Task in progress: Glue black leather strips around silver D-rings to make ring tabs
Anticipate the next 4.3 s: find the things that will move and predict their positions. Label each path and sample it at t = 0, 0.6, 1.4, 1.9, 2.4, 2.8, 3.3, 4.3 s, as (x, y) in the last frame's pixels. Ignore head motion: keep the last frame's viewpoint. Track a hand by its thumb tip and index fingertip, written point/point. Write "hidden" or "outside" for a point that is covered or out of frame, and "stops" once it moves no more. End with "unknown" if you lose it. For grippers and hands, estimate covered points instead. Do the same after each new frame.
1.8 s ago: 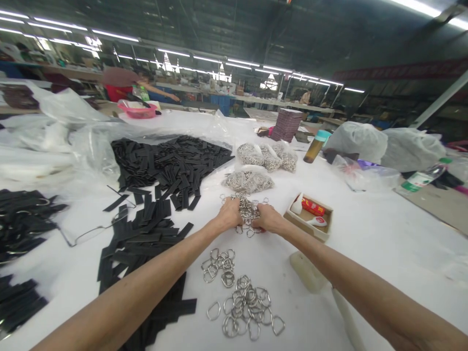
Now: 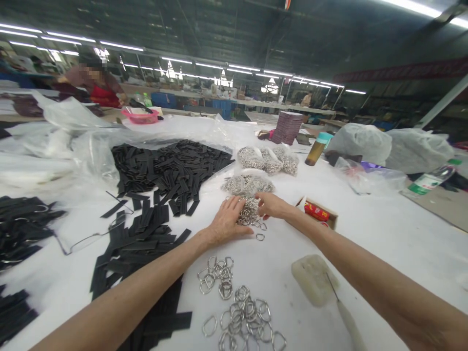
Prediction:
loose pile of silver D-rings: (245, 320) (245, 320) (245, 320) (245, 320) (245, 320) (245, 320) (255, 320) (238, 314)
small cluster of silver D-rings: (216, 277) (216, 277) (216, 277) (216, 277) (216, 277) (227, 280) hidden hidden
pair of silver D-rings: hidden hidden (261, 233) (258, 253) (257, 268) (263, 268) (263, 268) hidden
left hand: (252, 234)/(247, 202) (248, 220)/(243, 200) (224, 266)/(228, 258) (228, 316)/(235, 303) (197, 329)/(206, 315) (225, 303)/(222, 273) (254, 297)/(253, 284) outside
right hand: (251, 209)/(251, 205) (253, 221)/(254, 217) (265, 253)/(262, 243) (280, 270)/(260, 262) (280, 288)/(259, 277) (287, 313)/(273, 298) (263, 335)/(263, 317) (235, 328)/(234, 289)

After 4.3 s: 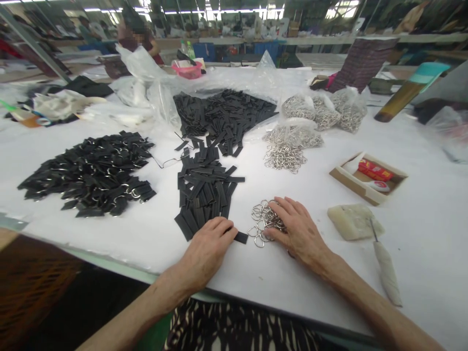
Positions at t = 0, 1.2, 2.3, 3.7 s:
white glue bottle with needle tip: (387, 272) (383, 257) (296, 260) (246, 251)
black leather strip: (235, 235) (238, 223) (256, 247) (227, 260)
left hand: (225, 237)/(237, 234) (242, 227)/(236, 218) (261, 242)/(263, 241) (236, 254)/(235, 237)
right hand: (267, 227)/(267, 206) (406, 268)/(368, 250) (300, 269)/(287, 265) (235, 249)/(228, 244)

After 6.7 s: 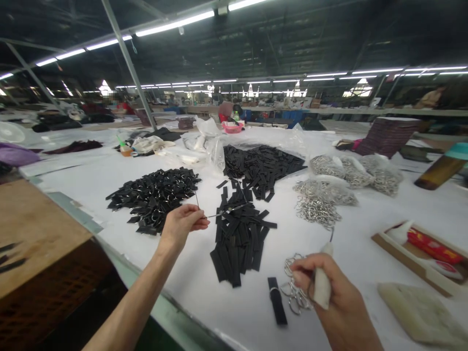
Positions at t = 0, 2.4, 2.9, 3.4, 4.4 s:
white glue bottle with needle tip: (323, 278) hidden hidden outside (306, 340)

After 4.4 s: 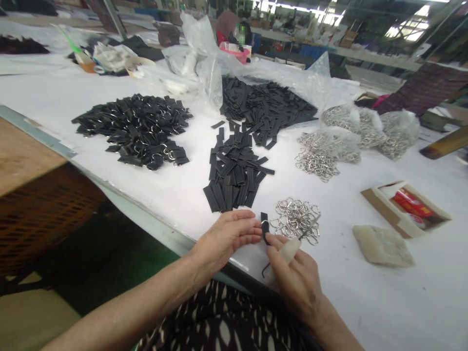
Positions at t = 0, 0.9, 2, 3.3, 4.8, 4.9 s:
white glue bottle with needle tip: (285, 256) (306, 239) (300, 233) (309, 232) (302, 238) (301, 238)
silver D-ring: (265, 224) (265, 222) (263, 232) hidden (261, 245) (261, 244)
left hand: (263, 220)/(259, 216) (276, 222)/(286, 220) (274, 229)/(280, 235) (286, 234)/(286, 235) stops
right hand: (277, 255)/(264, 254) (281, 232)/(286, 229) (279, 224)/(282, 223) (286, 226)/(292, 224) (282, 231)/(287, 230) (282, 231)/(287, 231)

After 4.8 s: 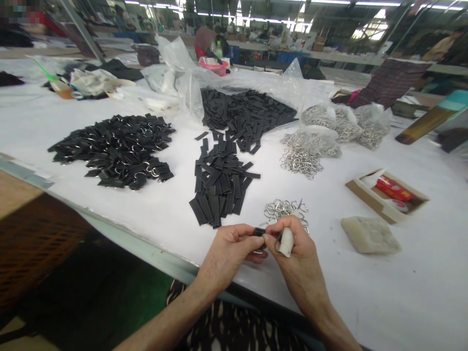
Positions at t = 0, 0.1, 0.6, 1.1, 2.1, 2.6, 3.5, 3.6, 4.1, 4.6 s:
white glue bottle with needle tip: (287, 241) (287, 241) (286, 242) (363, 261) outside (463, 264) (437, 262) outside outside outside
black leather strip: (259, 236) (259, 236) (259, 236) (258, 236) (318, 241) (317, 242) (313, 242) (314, 243) (317, 242) (318, 242)
silver D-ring: (259, 252) (258, 251) (257, 251) (257, 247) (317, 252) (317, 253) (313, 254) (314, 254) (318, 254) (319, 253)
left hand: (269, 239)/(270, 242) (269, 237)/(272, 243) (266, 236)/(267, 241) (265, 231)/(267, 240) (326, 238)/(325, 247) (326, 239)/(324, 247) (319, 241)/(324, 249) (318, 240)/(321, 248) (324, 242)/(324, 248) (324, 241)/(323, 247)
right hand: (269, 237)/(273, 235) (268, 236)/(273, 236) (269, 236)/(272, 236) (343, 263)/(333, 234) (438, 241)/(435, 251) (401, 230)/(401, 240) (376, 238)/(375, 247) (397, 237)/(396, 246) (407, 230)/(408, 241) (413, 232)/(414, 243)

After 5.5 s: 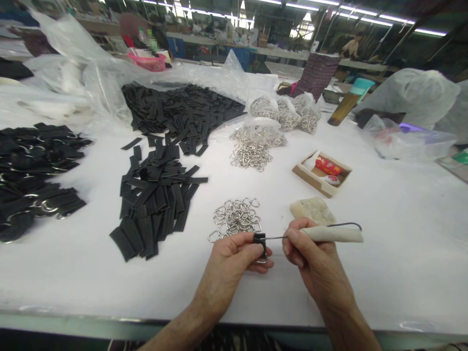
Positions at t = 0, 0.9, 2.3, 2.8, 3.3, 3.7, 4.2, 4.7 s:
white glue bottle with needle tip: (331, 234) (358, 210) (228, 289) (242, 306) (255, 302) (233, 300) (222, 291) (253, 263)
black leather strip: (260, 246) (249, 252) (194, 270) hidden hidden hidden hidden hidden
silver D-ring: (261, 259) (248, 266) (194, 290) hidden hidden hidden hidden hidden
black leather strip: hidden hidden hidden hidden (123, 255) (119, 247) (164, 258) (195, 268)
left hand: (264, 244)/(272, 247) (257, 248)/(261, 259) (200, 271)/(201, 272) (80, 274)/(92, 274) (106, 259)/(128, 242) (111, 259)/(130, 254) (170, 262)/(169, 256) (199, 266)/(204, 267)
right hand: (289, 229)/(293, 239) (322, 208)/(325, 218) (203, 268)/(205, 267) (207, 295)/(221, 287) (232, 275)/(233, 264) (230, 269)/(220, 271) (224, 259)/(215, 263) (224, 245)/(228, 244)

